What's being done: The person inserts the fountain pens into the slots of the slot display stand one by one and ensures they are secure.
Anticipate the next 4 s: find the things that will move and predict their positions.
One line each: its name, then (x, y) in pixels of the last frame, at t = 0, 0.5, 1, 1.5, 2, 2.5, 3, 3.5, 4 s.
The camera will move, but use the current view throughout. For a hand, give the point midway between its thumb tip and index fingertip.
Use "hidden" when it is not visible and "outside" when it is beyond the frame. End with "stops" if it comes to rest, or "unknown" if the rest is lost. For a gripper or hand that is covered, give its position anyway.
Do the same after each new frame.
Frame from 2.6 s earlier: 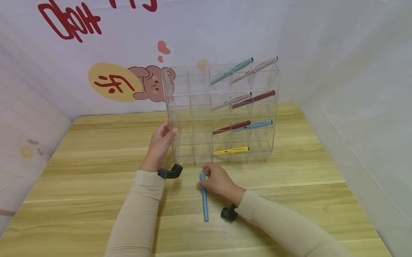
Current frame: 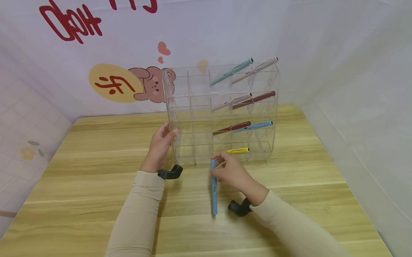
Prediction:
light blue fountain pen: (214, 187) (231, 176) (254, 162) (270, 148) (275, 142) (264, 144) (256, 147) (253, 149) (252, 150)
right hand: (211, 166) (234, 154) (263, 143) (285, 135) (292, 134) (282, 139) (273, 144) (268, 146) (265, 148)

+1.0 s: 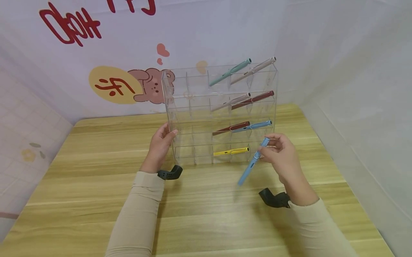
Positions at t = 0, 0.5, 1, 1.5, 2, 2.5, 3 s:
light blue fountain pen: (253, 162) (269, 148) (274, 142) (263, 144) (255, 147) (252, 149) (251, 150)
right hand: (262, 143) (283, 135) (291, 133) (281, 138) (272, 143) (267, 146) (264, 148)

